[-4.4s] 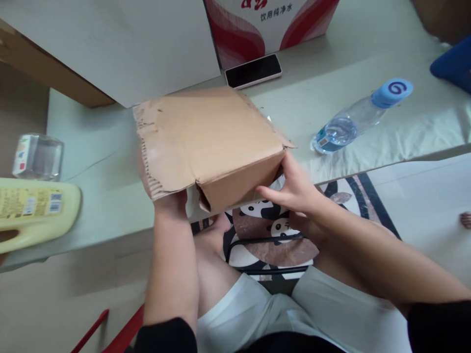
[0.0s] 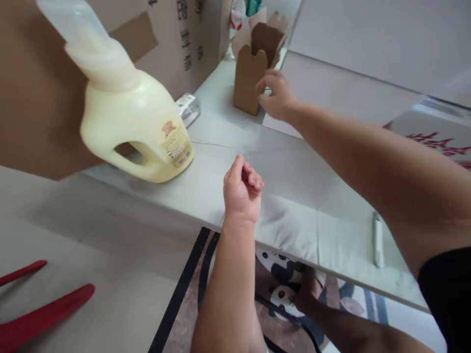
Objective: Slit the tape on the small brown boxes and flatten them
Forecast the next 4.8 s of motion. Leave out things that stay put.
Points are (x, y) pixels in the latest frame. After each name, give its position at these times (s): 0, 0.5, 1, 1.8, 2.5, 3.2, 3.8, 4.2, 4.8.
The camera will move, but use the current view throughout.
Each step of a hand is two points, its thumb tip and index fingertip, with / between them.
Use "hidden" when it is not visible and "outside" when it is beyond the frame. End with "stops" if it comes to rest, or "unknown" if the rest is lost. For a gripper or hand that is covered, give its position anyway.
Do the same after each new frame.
small brown cardboard box: (256, 67) (254, 83) (353, 233) (362, 227) (360, 232) (354, 230) (349, 187) (374, 202) (334, 234)
left hand: (240, 147)/(246, 173) (222, 158)/(227, 174) (292, 166)/(315, 176) (393, 194)/(370, 209) (360, 200)/(381, 201) (352, 200)/(369, 201) (318, 176)/(324, 175) (367, 208)/(339, 226) (362, 196)/(361, 183)
right hand: (263, 100)/(257, 94) (266, 96)/(261, 97) (432, 266)/(441, 255) (453, 279)/(465, 262) (463, 285)/(439, 266) (467, 291)/(466, 253) (447, 278)/(392, 238) (445, 285)/(438, 243) (451, 283)/(396, 250)

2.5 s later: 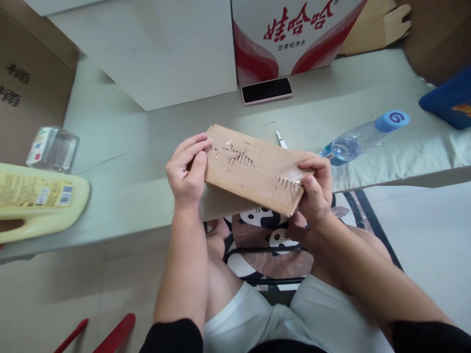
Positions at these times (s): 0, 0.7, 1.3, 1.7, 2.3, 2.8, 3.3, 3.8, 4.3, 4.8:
small brown cardboard box: (254, 172) (252, 172) (237, 133) (262, 134) (237, 186) (232, 181) (241, 163) (244, 163) (249, 164) (250, 167)
white utility knife: (282, 140) (282, 140) (282, 140) (282, 140) (282, 140) (291, 154) (347, 158) (330, 184) (340, 194) (333, 203)
left hand: (203, 152)/(212, 143) (204, 154)/(215, 147) (174, 148)/(184, 141) (226, 152)/(241, 175) (190, 150)/(188, 137) (191, 155)/(195, 143) (193, 151)/(197, 138) (199, 146)/(199, 138) (206, 145)/(205, 138) (208, 144)/(210, 137)
right hand: (307, 177)/(297, 169) (310, 181)/(303, 146) (292, 179)/(267, 164) (294, 186)/(296, 147) (293, 182)/(268, 174) (293, 175)/(283, 166) (375, 176)/(374, 166) (351, 191)/(347, 189) (367, 195)/(351, 198) (363, 205)/(345, 209)

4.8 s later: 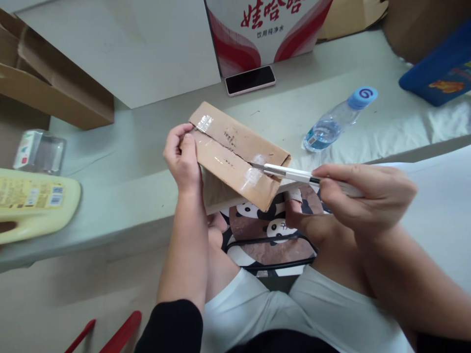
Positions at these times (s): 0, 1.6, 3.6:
white utility knife: (303, 177) (340, 189) hidden
left hand: (189, 135)/(191, 128) (196, 132)/(201, 129) (136, 134)/(179, 144)
right hand: (332, 178)/(315, 183) (317, 170)/(295, 181) (277, 189)/(273, 147)

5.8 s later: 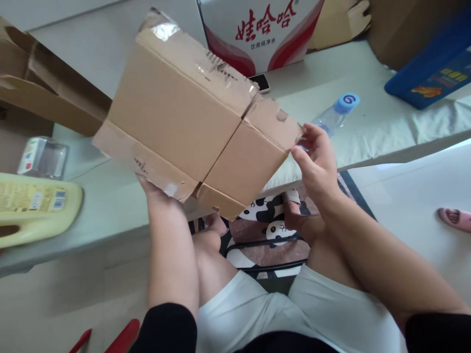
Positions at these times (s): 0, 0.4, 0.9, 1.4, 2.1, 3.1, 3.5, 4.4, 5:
small brown cardboard box: (199, 123) (210, 135) (268, 79) (333, 15) stops
small brown cardboard box: (55, 86) (55, 86) (55, 86) (55, 86) (55, 86) (112, 122) (223, 153) (197, 140) (212, 110)
left hand: (131, 147)/(164, 147) (125, 149)/(149, 142) (116, 156)/(137, 148) (128, 150)/(148, 145) (87, 169)/(103, 171) (24, 224)/(32, 216) (97, 153)/(145, 151) (135, 157)/(137, 141) (175, 141)/(198, 154)
right hand: (290, 147)/(292, 133) (267, 168)/(274, 170) unknown

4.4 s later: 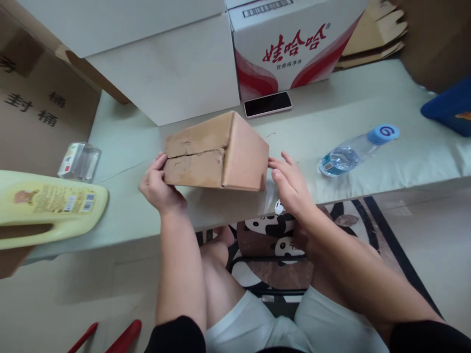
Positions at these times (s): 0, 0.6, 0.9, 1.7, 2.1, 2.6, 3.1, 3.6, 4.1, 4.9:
small brown cardboard box: (217, 153) (234, 125) (248, 141) (233, 158) (234, 158) (234, 156) (232, 158) (232, 158) (233, 157) (202, 143)
white utility knife: (280, 206) (280, 206) (280, 206) (280, 206) (285, 175) (323, 166) (299, 184) (291, 195) (304, 201) (282, 171)
left hand: (161, 171)/(165, 157) (198, 156)/(218, 168) (226, 169)/(234, 189) (213, 167)/(209, 147) (215, 165)/(210, 146) (215, 165)/(210, 146) (216, 164)/(212, 146) (216, 163)/(211, 146) (214, 163)/(210, 146) (177, 163)/(154, 152)
right hand: (272, 170)/(258, 166) (265, 196)/(257, 151) (273, 193)/(261, 158) (281, 170)/(278, 168) (284, 183)/(277, 176) (316, 167)/(298, 152) (266, 184)/(274, 178) (260, 180)/(260, 181) (270, 184)/(266, 194) (278, 183)/(276, 159)

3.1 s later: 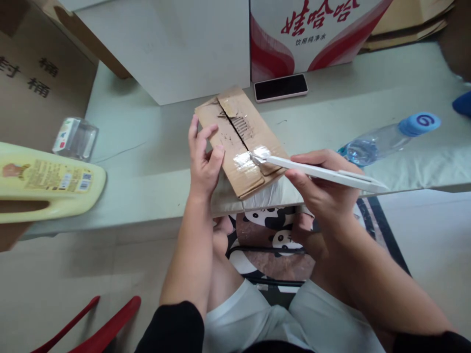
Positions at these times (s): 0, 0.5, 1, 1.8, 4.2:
small brown cardboard box: (238, 143) (238, 144) (239, 143) (206, 125) (231, 135)
white utility knife: (320, 173) (309, 185) (324, 193) (291, 162) hidden
left hand: (222, 147)/(217, 128) (222, 147)/(216, 128) (219, 147)/(215, 128) (178, 144)/(153, 129) (159, 134)/(190, 136)
right hand: (280, 172)/(287, 166) (273, 166)/(271, 169) (284, 171)/(277, 184) (285, 174)/(284, 149) (327, 133)/(313, 134)

